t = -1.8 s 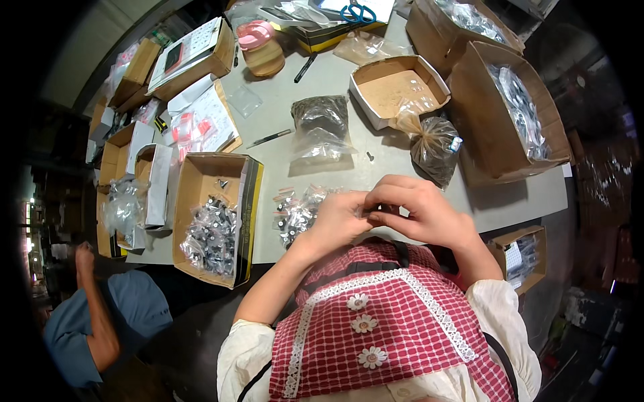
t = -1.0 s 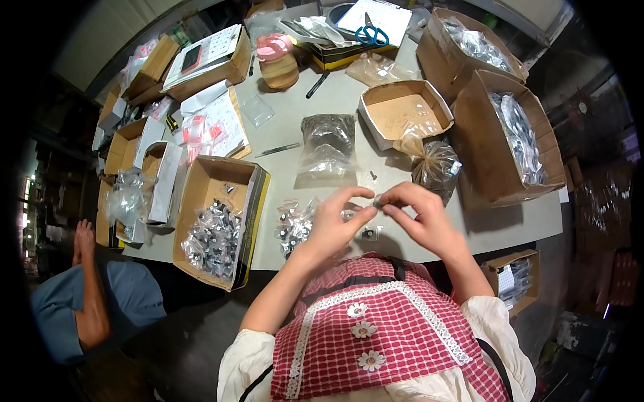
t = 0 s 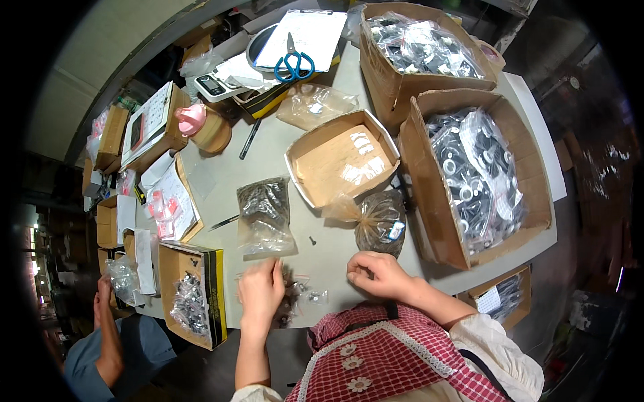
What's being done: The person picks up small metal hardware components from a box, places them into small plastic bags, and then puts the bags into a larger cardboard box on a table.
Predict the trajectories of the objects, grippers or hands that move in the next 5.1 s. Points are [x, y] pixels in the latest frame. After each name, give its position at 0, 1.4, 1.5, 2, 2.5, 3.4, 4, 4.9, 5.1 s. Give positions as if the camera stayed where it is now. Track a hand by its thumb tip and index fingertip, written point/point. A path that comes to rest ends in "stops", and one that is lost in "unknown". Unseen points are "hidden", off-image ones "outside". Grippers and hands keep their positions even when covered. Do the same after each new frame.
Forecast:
small clear zip bag of hardware: hidden [301, 287] [287, 295] [272, 300] [291, 294] [314, 309] [293, 289] [290, 285] [291, 283]
left hand: [279, 267]/[276, 268] [290, 286]/[291, 281] [276, 293]/[275, 290] [264, 308]/[265, 301] [292, 304]/[278, 285] [310, 310]/[309, 310] [295, 299]/[282, 284] [296, 292]/[280, 279] [299, 291]/[283, 278]
right hand: [352, 276]/[354, 272] [302, 294]/[296, 280] [294, 296]/[287, 281] [298, 254]/[288, 237] [295, 307]/[294, 294] [312, 312]/[323, 316] [293, 287]/[301, 289] [285, 282]/[292, 278] [288, 251]/[286, 243]

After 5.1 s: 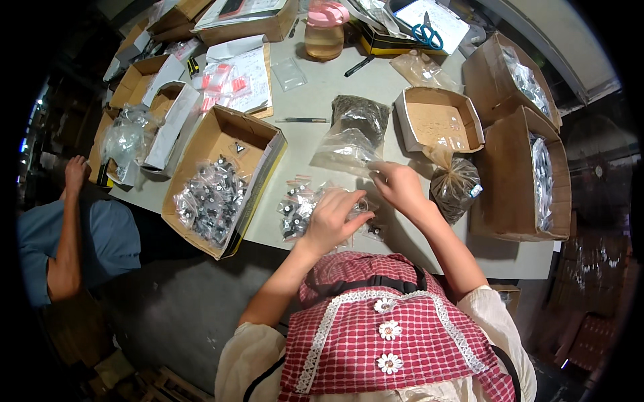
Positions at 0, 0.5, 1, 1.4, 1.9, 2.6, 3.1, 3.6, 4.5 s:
small clear zip bag of hardware: [360, 206] [350, 202] [366, 202] [382, 196] [399, 201] [392, 218] [375, 232] hidden hidden
left hand: [368, 217]/[362, 195] [358, 211]/[349, 190] [369, 209]/[371, 186] [376, 209]/[374, 184] [363, 196]/[365, 180] [393, 210]/[388, 206] [418, 152]/[410, 151] [436, 140]/[432, 133] [407, 217]/[412, 189]
right hand: [373, 172]/[372, 165] [364, 180]/[359, 178] [381, 206]/[379, 197] [393, 202]/[394, 193] [416, 202]/[414, 195] [403, 216]/[404, 211] [402, 226]/[400, 224] [413, 217]/[410, 217] [418, 214]/[417, 199]

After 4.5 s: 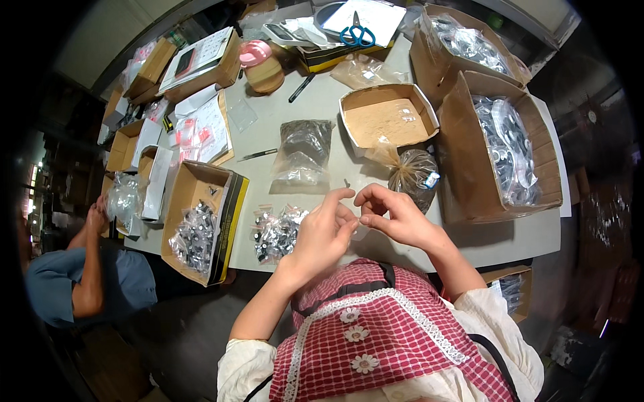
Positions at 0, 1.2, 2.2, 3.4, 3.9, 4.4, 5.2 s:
small clear zip bag of hardware: [358, 220] [300, 238] [267, 216] [281, 226] [280, 225] [299, 213] [302, 222]
left hand: [352, 224]/[350, 196] [323, 237]/[316, 226] [307, 220]/[298, 209] [321, 227]/[309, 210] [328, 228]/[317, 207] [301, 209]/[306, 199] [326, 205]/[325, 206]
right hand: [362, 219]/[360, 204] [335, 225]/[344, 221] [334, 192]/[331, 177] [326, 217]/[317, 212] [329, 217]/[320, 207] [341, 197]/[342, 192] [333, 213]/[335, 204]

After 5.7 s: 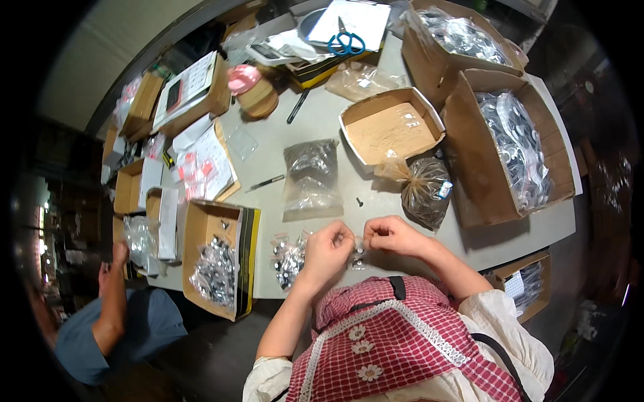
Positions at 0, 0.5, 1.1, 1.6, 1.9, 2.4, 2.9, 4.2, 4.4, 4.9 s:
small clear zip bag of hardware: [359, 247] [401, 230] [401, 230] hidden hidden hidden hidden hidden hidden hidden
small clear zip bag of hardware: hidden hidden [334, 130] [354, 208] [355, 231] [352, 266] [328, 249] [311, 240] [309, 242] [322, 237]
left hand: [351, 237]/[348, 239] [338, 127]/[331, 116] [331, 122]/[333, 124] [355, 207]/[351, 198] [344, 222]/[340, 219] [351, 254]/[348, 255] [330, 257]/[318, 244] [317, 243]/[303, 229] [316, 246]/[302, 233] [326, 246]/[312, 229]
right hand: [369, 244]/[369, 245] [366, 234]/[365, 220] [379, 206]/[374, 198] [368, 207]/[364, 201] [362, 228]/[361, 227] [354, 263]/[364, 261] [340, 247]/[347, 240] [343, 203]/[341, 196] [341, 205]/[342, 198] [339, 224]/[338, 218]

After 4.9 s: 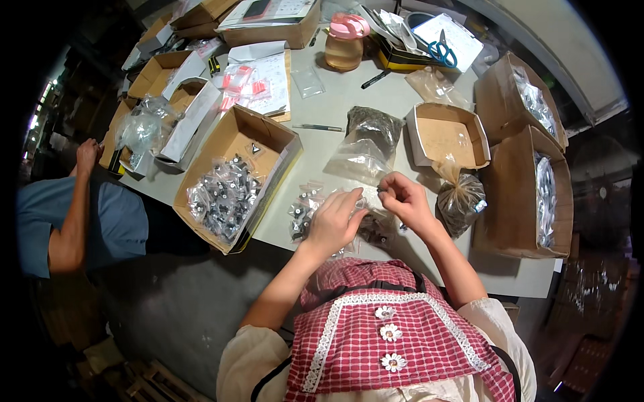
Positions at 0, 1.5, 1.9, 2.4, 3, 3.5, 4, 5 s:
small clear zip bag of hardware: [363, 201] [407, 198] [398, 210] [401, 220] [404, 226] hidden hidden hidden
small clear zip bag of hardware: hidden hidden hidden hidden hidden hidden [457, 206] [383, 243]
left hand: [362, 212]/[359, 190] [375, 202]/[375, 187] [394, 202]/[392, 200] [401, 210]/[395, 207] [440, 157]/[435, 155] [449, 151]/[450, 144] [455, 206]/[451, 199] [381, 240]/[376, 234]
right hand: [382, 196]/[382, 191] [412, 199]/[413, 193] [406, 207]/[405, 198] [407, 218]/[409, 216] [410, 237]/[407, 237] [424, 240]/[419, 236] [470, 205]/[479, 183] [383, 249]/[388, 251]

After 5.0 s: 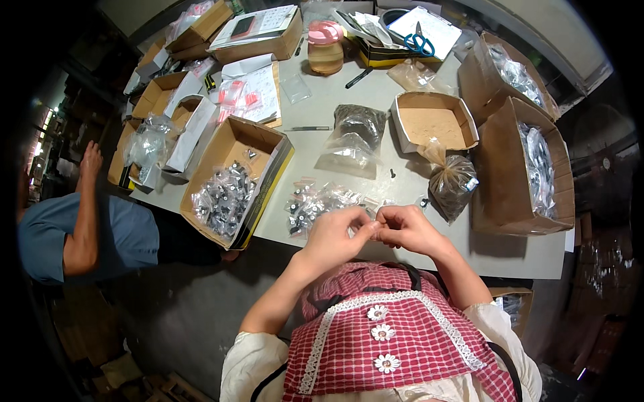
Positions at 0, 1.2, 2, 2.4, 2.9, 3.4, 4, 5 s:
small clear zip bag of hardware: [373, 227] [321, 210] [331, 208] [356, 208] [373, 205] [384, 218] [390, 236] [389, 215]
left hand: [370, 223]/[365, 219] [325, 217]/[315, 203] [337, 216]/[328, 200] [359, 216]/[356, 198] [375, 214]/[376, 188] [378, 217]/[378, 207] [388, 232]/[385, 228] [355, 165]/[346, 163]
right hand: [374, 233]/[380, 235] [359, 166]/[373, 171] [372, 173]/[371, 172] [372, 213]/[367, 201] [387, 208]/[383, 196] [396, 218]/[394, 211] [397, 238]/[400, 232] [425, 227]/[427, 219]

